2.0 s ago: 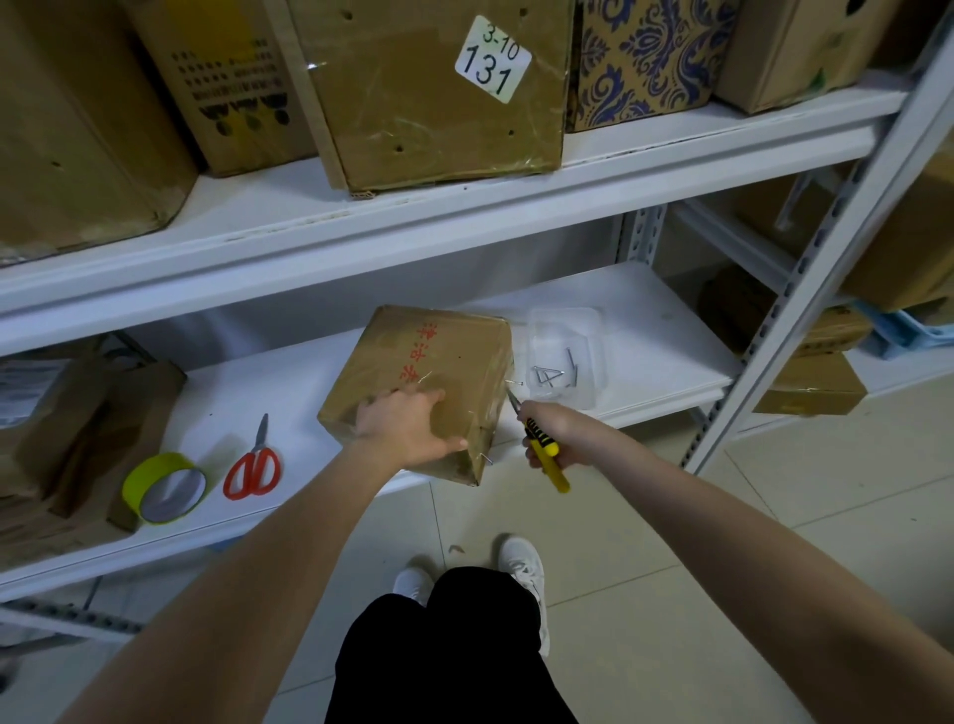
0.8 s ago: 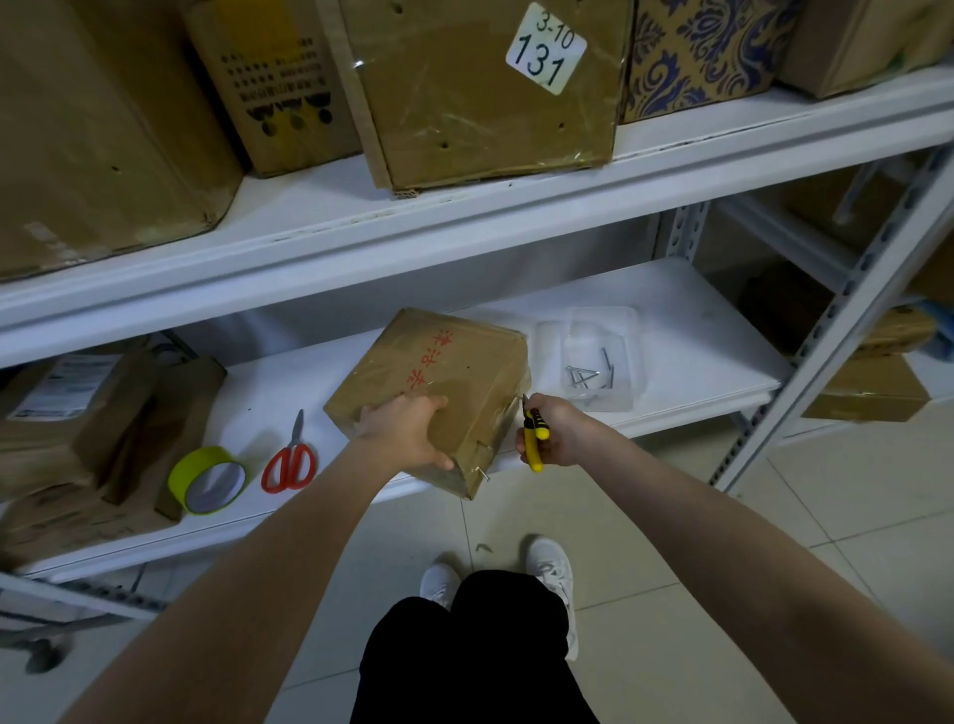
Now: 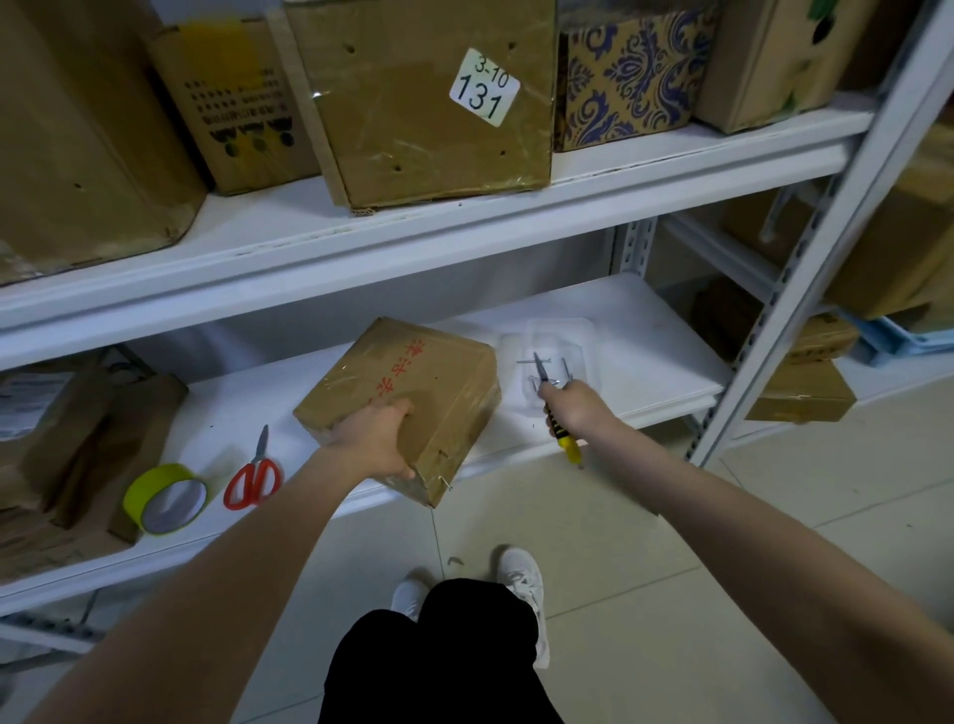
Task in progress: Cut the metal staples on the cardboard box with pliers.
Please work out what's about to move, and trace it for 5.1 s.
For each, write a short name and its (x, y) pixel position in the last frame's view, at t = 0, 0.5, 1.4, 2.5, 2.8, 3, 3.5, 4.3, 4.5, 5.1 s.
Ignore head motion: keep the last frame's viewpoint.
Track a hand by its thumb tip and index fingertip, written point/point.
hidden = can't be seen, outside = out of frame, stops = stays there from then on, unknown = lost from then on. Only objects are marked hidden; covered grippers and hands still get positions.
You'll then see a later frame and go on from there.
yellow-handled pliers: (558, 415) (567, 409) (535, 454) (522, 446) (565, 436) (571, 414) (568, 393) (519, 466) (513, 463) (522, 459)
small metal nail: (444, 433) (444, 433) (444, 433) (493, 400) (549, 383) (553, 361) hidden hidden hidden hidden
left hand: (416, 474)/(410, 412) (456, 454)/(422, 421) (457, 427)/(439, 393) (404, 412)/(432, 394) (404, 409)/(430, 395) (399, 404)/(428, 398) (422, 400)/(435, 382) (485, 403)/(454, 374) stops
right hand: (534, 389)/(547, 412) (547, 385)/(567, 412) (503, 430)/(520, 451) (507, 426)/(510, 441) (547, 414)/(552, 427) (549, 387)/(559, 404) (553, 372)/(565, 398) (504, 452)/(503, 475) (499, 447)/(497, 468) (506, 442)/(511, 456)

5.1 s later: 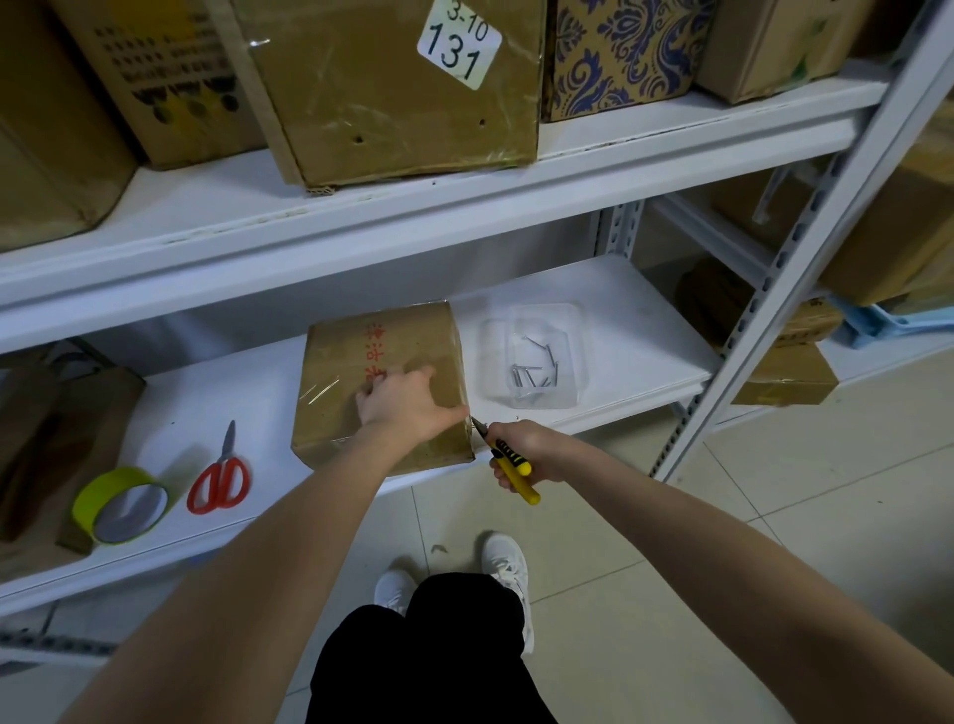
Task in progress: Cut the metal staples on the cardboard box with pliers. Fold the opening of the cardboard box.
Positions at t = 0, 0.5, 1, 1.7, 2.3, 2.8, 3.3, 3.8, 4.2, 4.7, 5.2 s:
small cardboard box with red writing: (382, 385) (379, 394) (370, 404) (356, 398) (351, 394) (348, 392) (342, 397) (328, 393) (337, 411) stops
yellow-handled pliers: (507, 458) (514, 466) (538, 467) (539, 373) (531, 358) (560, 368) (534, 359) stops
small metal nail: hidden (471, 437) (495, 428) hidden hidden hidden hidden hidden hidden hidden hidden
left hand: (469, 405)/(433, 370) (458, 428)/(431, 383) (429, 452)/(410, 397) (367, 462)/(371, 410) (331, 453)/(343, 404) (335, 455)/(345, 402) (279, 478)/(260, 454) (262, 429)/(235, 413) (261, 403)/(238, 396) (253, 394)/(231, 378) (241, 403)/(236, 384)
right hand: (490, 439)/(495, 454) (492, 447)/(498, 463) (512, 445)/(519, 461) (534, 369)/(544, 386) (527, 345)/(532, 359) (494, 361)/(509, 340) (419, 417)/(429, 392) (409, 372)/(409, 350) (410, 353)/(405, 351) (333, 380)/(322, 372) (291, 397)/(295, 391)

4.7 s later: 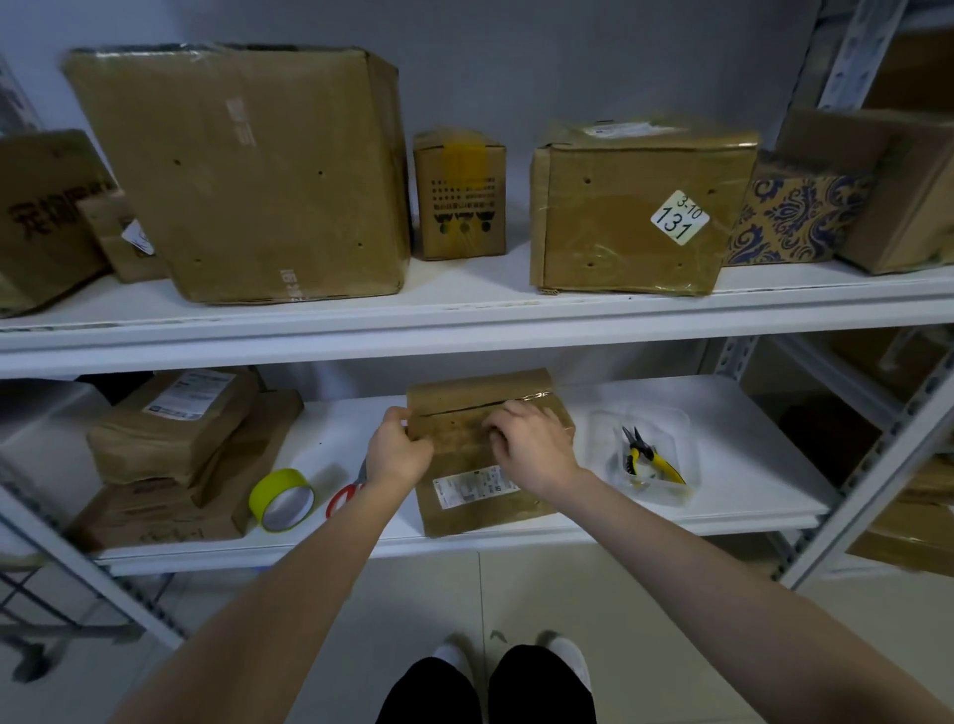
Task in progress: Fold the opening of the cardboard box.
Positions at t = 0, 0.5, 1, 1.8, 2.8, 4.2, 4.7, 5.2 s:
left hand: (429, 427)/(413, 412) (418, 433)/(416, 418) (435, 439)/(445, 430) (444, 457)/(438, 443) (448, 459)/(447, 437) (413, 463)/(424, 442) (422, 479)/(431, 453) (426, 471)/(433, 447)
right hand: (497, 429)/(484, 422) (461, 436)/(461, 432) (474, 439)/(464, 432) (467, 452)/(456, 428) (482, 463)/(468, 447) (466, 444)/(464, 439) (466, 448)/(462, 442) (452, 446)/(439, 438)

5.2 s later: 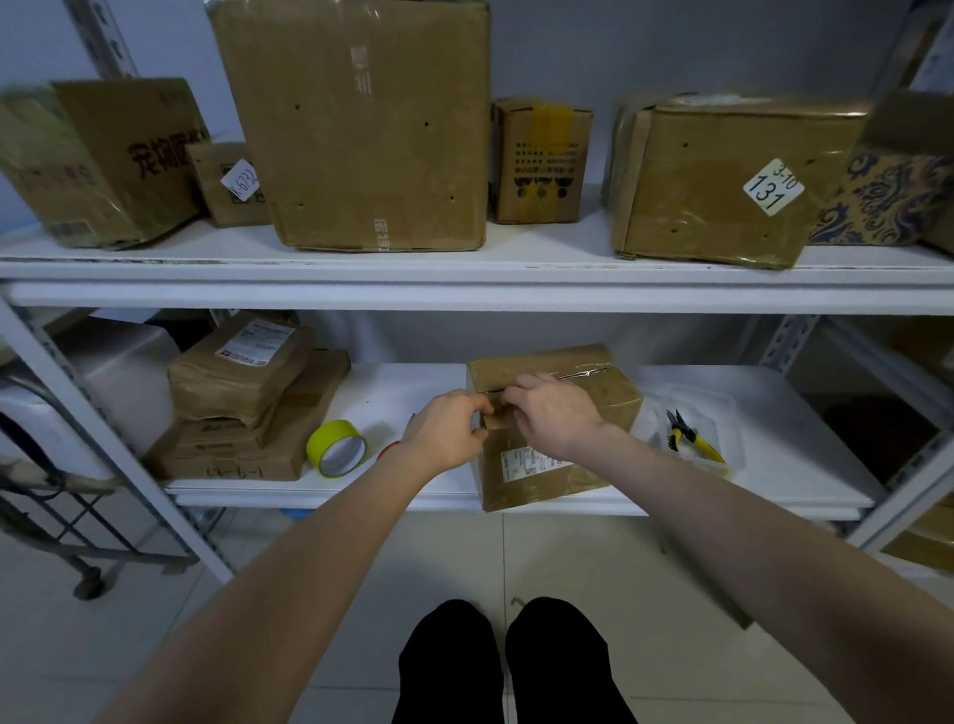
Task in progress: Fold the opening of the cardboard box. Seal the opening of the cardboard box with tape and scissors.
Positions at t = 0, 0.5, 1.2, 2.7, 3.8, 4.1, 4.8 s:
yellow tape roll: (337, 448) (337, 448) (339, 454) (348, 438) (443, 457) (452, 428) (443, 416)
left hand: (487, 426)/(493, 405) (435, 418)/(446, 396) (355, 417)/(339, 424) (359, 400)/(355, 404) (485, 412)/(479, 410) (497, 384)/(475, 401) (483, 392)/(466, 391)
right hand: (515, 404)/(501, 396) (474, 392)/(463, 376) (399, 447)/(402, 445) (400, 438)/(401, 433) (518, 406)/(523, 414) (537, 374)/(541, 382) (528, 380)/(530, 389)

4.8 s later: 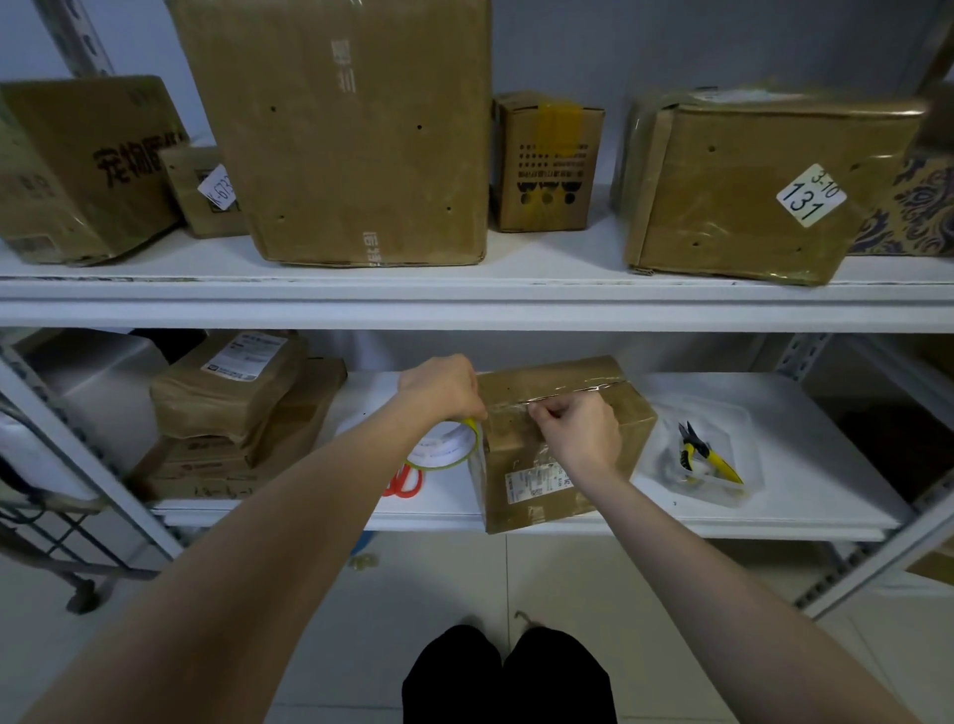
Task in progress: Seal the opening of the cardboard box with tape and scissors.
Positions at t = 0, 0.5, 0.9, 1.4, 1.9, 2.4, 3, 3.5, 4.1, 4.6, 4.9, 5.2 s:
small cardboard box with red writing: (559, 442) (559, 442) (559, 442) (552, 440) (543, 431) (531, 429) (528, 422) (519, 417) (523, 424) (537, 452) stops
yellow tape roll: (441, 439) (444, 447) (446, 452) (445, 465) (463, 483) (458, 507) (467, 492) stops
red-handled scissors: (404, 479) (404, 479) (404, 479) (404, 479) (404, 479) (404, 479) (404, 469) (409, 461) (409, 435) (460, 473) (468, 480) (506, 465)
left hand: (484, 413)/(467, 412) (488, 420)/(469, 419) (479, 421)/(466, 420) (486, 426)/(471, 438) (498, 456)/(491, 452) (502, 464)/(489, 470) (395, 446)/(393, 462) (409, 460)/(391, 474) (422, 435)/(402, 435) (463, 454)/(455, 462) (470, 479)/(467, 469) (495, 471)/(501, 446)
right hand: (533, 400)/(535, 408) (534, 416)/(551, 438) (544, 407)/(549, 397) (517, 485)/(517, 439) (519, 447)/(508, 425) (500, 441)/(504, 429) (490, 460)/(509, 441) (482, 447)/(501, 436) (485, 438)/(494, 427) (467, 415)/(448, 445) (459, 437)/(451, 456) (477, 428)/(477, 448)

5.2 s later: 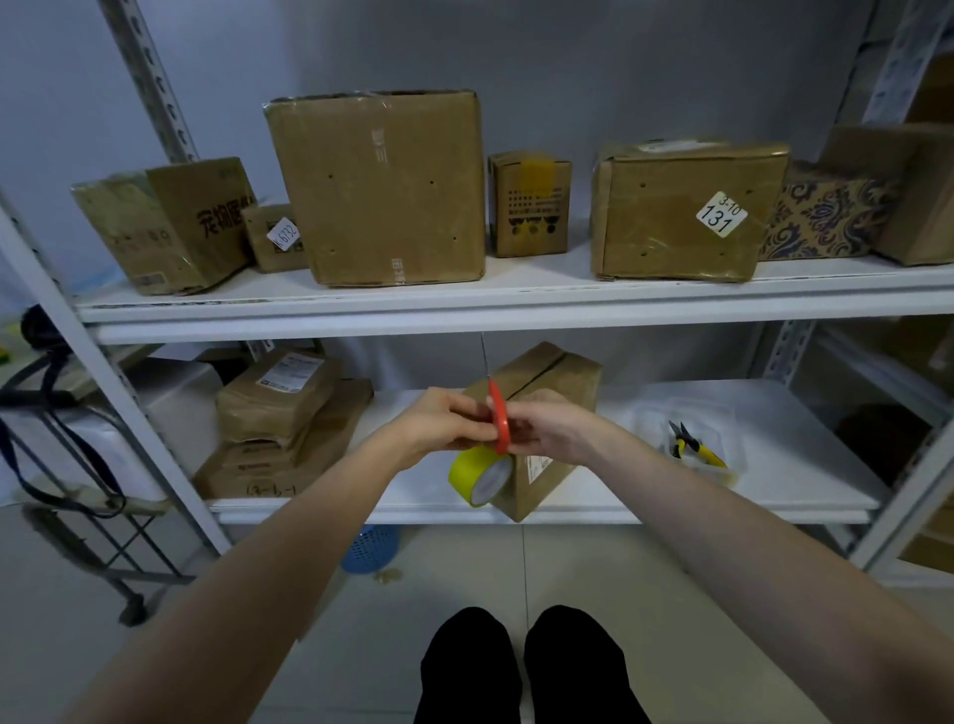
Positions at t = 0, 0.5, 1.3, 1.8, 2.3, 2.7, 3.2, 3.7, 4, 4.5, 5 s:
small cardboard box with red writing: (537, 425) (537, 425) (537, 425) (537, 425) (537, 425) (537, 425) (537, 425) (537, 425) (537, 425) (520, 422) (503, 432)
yellow tape roll: (481, 473) (479, 473) (472, 493) (476, 493) (474, 497) (461, 492) (439, 461) (442, 445) (440, 463) (428, 483) (441, 456)
red-handled scissors: (496, 409) (523, 397) (524, 403) (580, 476) (542, 464) (543, 463) (564, 483) (530, 276) (513, 281) (536, 281) (536, 281)
left hand: (495, 436)/(500, 420) (480, 436)/(472, 440) (486, 457)/(486, 454) (491, 450)/(485, 448) (495, 452)/(483, 454) (486, 451)/(472, 451) (456, 427)/(463, 436) (455, 398)/(459, 407) (458, 423)/(463, 429) (446, 439)/(451, 446) (458, 414)/(457, 419)
right hand: (481, 404)/(481, 419) (516, 419)/(535, 407) (512, 417)/(529, 407) (551, 460)/(585, 502) (506, 443)/(545, 480) (509, 452)/(549, 480) (532, 493)/(569, 500) (512, 295)/(554, 279) (508, 277)/(533, 262) (491, 421)/(503, 406) (527, 444)/(503, 412)

